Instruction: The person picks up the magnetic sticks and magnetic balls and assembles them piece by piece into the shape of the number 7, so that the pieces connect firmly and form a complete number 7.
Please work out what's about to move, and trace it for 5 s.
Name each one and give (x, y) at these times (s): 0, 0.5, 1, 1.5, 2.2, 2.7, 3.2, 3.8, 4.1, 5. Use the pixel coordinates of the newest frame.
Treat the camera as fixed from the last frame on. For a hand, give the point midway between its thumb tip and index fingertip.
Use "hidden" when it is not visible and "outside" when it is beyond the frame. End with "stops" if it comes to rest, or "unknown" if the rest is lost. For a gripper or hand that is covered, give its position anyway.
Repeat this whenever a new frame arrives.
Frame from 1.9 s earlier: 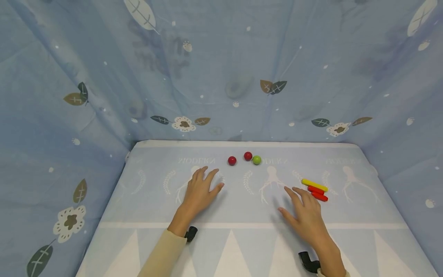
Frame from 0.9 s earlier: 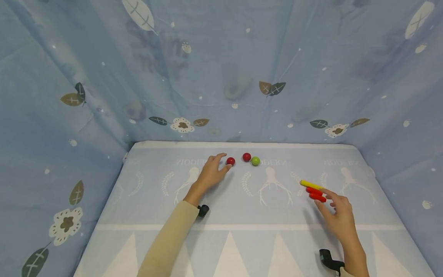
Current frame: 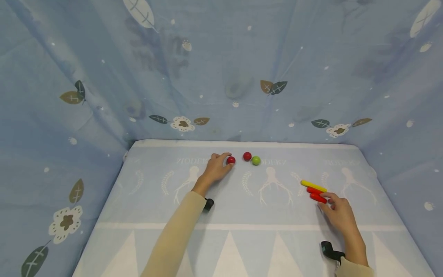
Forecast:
red magnetic ball: (231, 161) (231, 161) (230, 161) (221, 169) (210, 190) (207, 195) stops
short red magnetic stick: (318, 198) (318, 200) (316, 199) (296, 194) (271, 192) (257, 193) (246, 194) (236, 194) (230, 194) (221, 197)
left hand: (230, 159) (230, 160) (228, 161) (220, 170) (208, 191) (206, 197) stops
right hand: (319, 201) (319, 203) (316, 202) (296, 197) (271, 195) (256, 196) (246, 197) (236, 197) (230, 197) (220, 199)

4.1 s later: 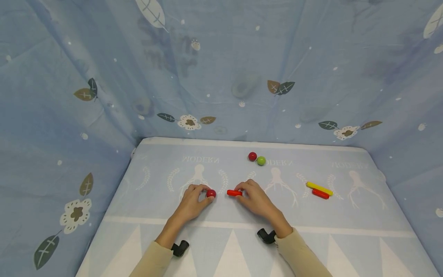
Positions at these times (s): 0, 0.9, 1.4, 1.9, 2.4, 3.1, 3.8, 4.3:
short red magnetic stick: (235, 193) (226, 195) stops
right hand: (234, 196) (224, 197) (223, 198) (223, 198) (228, 194) (250, 182) (266, 163) (263, 160)

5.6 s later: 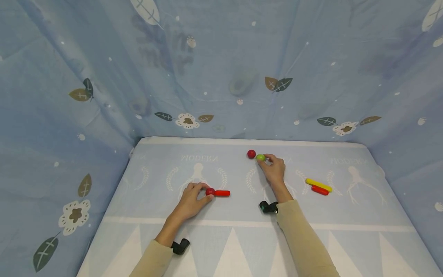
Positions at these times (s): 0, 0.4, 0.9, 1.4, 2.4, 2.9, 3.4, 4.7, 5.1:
green magnetic ball: (261, 158) (261, 158) (260, 160) (253, 175) (239, 191) (237, 194) stops
right hand: (260, 158) (260, 159) (259, 162) (252, 174) (237, 192) (235, 194) (233, 194) (243, 190) (263, 189)

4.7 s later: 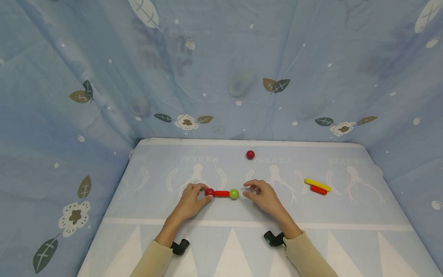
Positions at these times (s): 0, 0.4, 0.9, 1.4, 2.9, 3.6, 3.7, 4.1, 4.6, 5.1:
short red magnetic stick: (318, 190) (318, 190) (318, 190) (318, 190) (318, 191) (300, 191) (295, 191) (276, 193) (258, 196) (241, 202)
right hand: (242, 190) (262, 189) (290, 188) (312, 187) (319, 194) (300, 193) (295, 194) (276, 195) (259, 199) (241, 204)

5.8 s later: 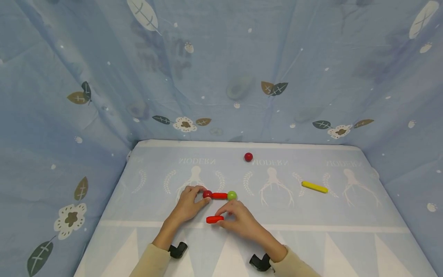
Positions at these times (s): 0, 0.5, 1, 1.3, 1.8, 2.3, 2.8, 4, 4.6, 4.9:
short red magnetic stick: (215, 219) (208, 231) stops
right hand: (214, 221) (207, 233) (206, 236) (206, 237) (206, 235) (214, 227) (235, 215) (272, 206) (289, 201) (299, 198)

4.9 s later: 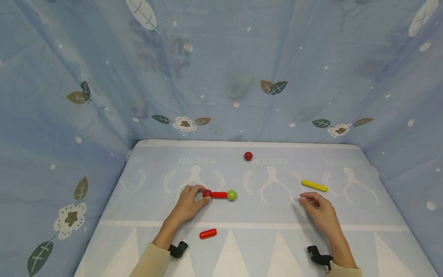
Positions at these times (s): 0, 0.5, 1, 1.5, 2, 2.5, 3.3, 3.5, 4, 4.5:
long yellow magnetic stick: (315, 185) (315, 185) (315, 185) (315, 185) (315, 185) (314, 182) (300, 185) (294, 187) (282, 190) (272, 195)
right hand: (299, 197) (315, 186) (313, 179) (311, 184) (311, 185) (312, 182) (298, 182) (292, 183) (280, 187) (270, 193)

